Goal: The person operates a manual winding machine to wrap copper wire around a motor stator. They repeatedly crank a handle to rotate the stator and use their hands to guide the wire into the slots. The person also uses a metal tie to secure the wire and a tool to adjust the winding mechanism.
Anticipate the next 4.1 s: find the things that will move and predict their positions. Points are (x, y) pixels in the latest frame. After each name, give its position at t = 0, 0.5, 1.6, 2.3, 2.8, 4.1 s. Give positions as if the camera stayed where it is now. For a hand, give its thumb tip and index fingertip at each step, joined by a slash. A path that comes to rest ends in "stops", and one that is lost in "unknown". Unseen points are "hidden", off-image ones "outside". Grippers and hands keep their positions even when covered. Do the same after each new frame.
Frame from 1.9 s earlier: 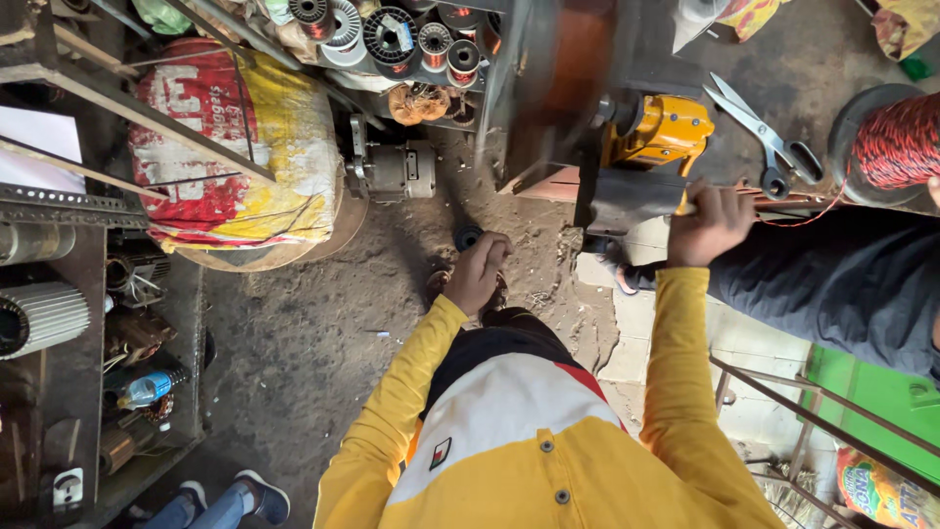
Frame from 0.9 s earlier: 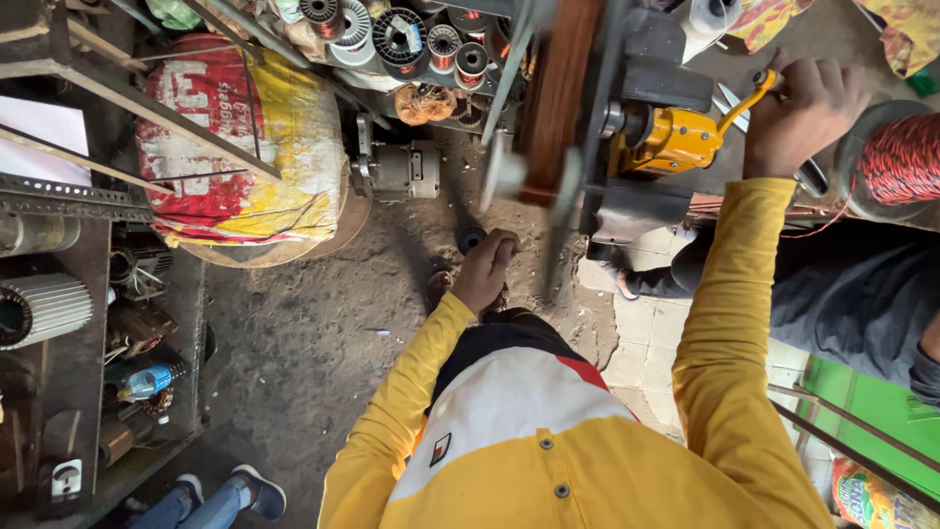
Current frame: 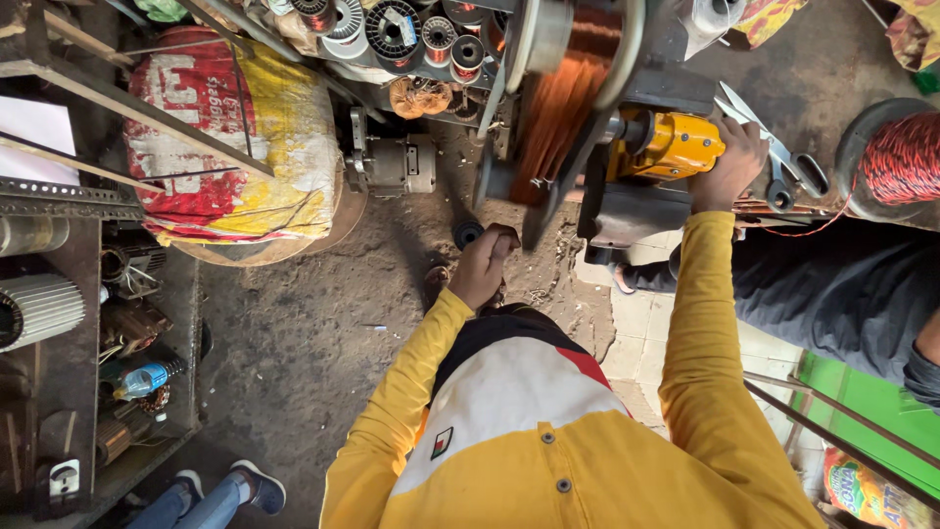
winding frame with copper coil: (562, 100) (561, 103) (555, 113) (555, 113) (560, 199) (563, 214)
left hand: (509, 239)/(513, 239) (506, 243)/(511, 241) (499, 291)/(505, 290) (465, 204)/(454, 163) (513, 201)/(527, 187) (554, 228)/(532, 202)
right hand: (699, 134)/(702, 134) (704, 136)/(712, 117) (550, 283)/(548, 268) (505, 296)/(499, 286) (503, 300)/(499, 291) (604, 244)/(601, 227)

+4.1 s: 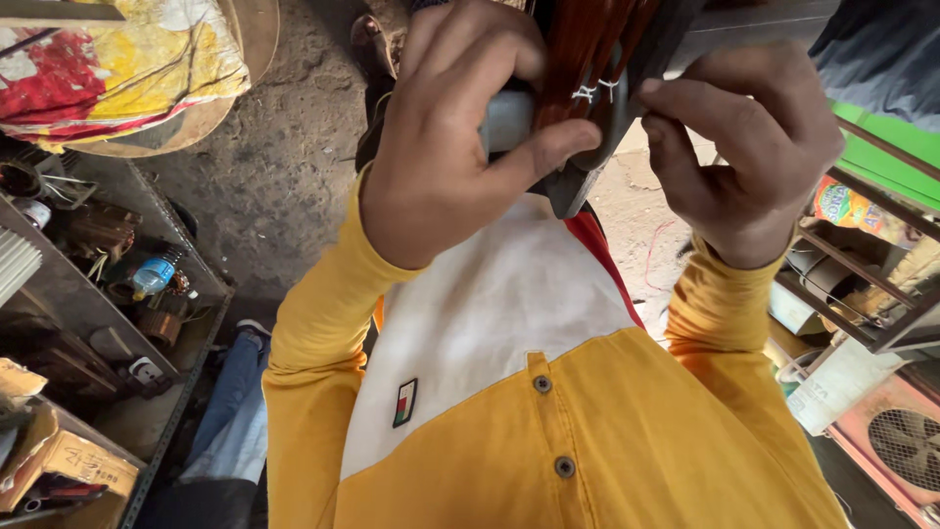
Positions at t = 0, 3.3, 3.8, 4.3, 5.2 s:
winding frame with copper coil: (590, 73) (626, 9) (650, 15) (659, 14) (659, 35)
left hand: (581, 128)/(529, 81) (574, 102)/(552, 71) (575, 98)/(565, 71) (580, 86)/(561, 63) (603, 104)/(588, 74)

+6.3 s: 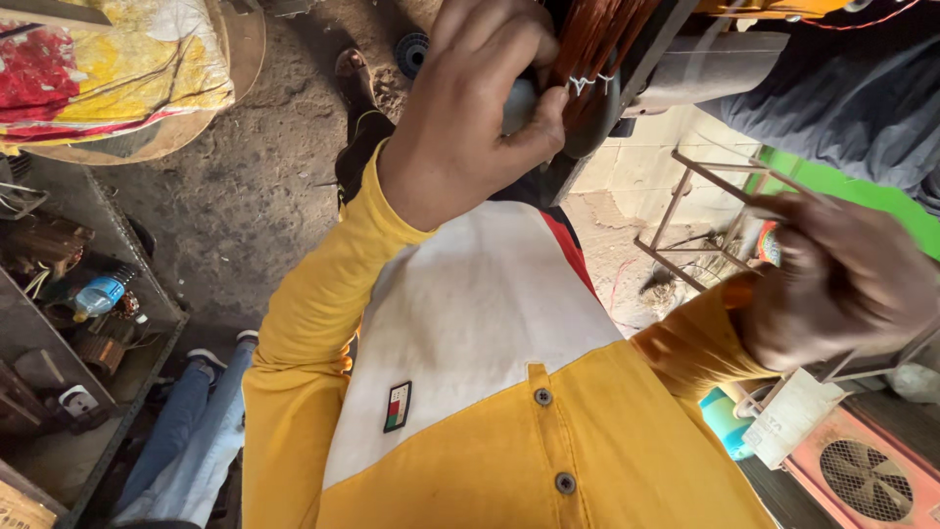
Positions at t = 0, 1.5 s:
winding frame with copper coil: (599, 62) (591, 82)
thin white tie wire: (764, 170) (651, 78)
right hand: (791, 225)/(794, 214) (643, 91)/(652, 93)

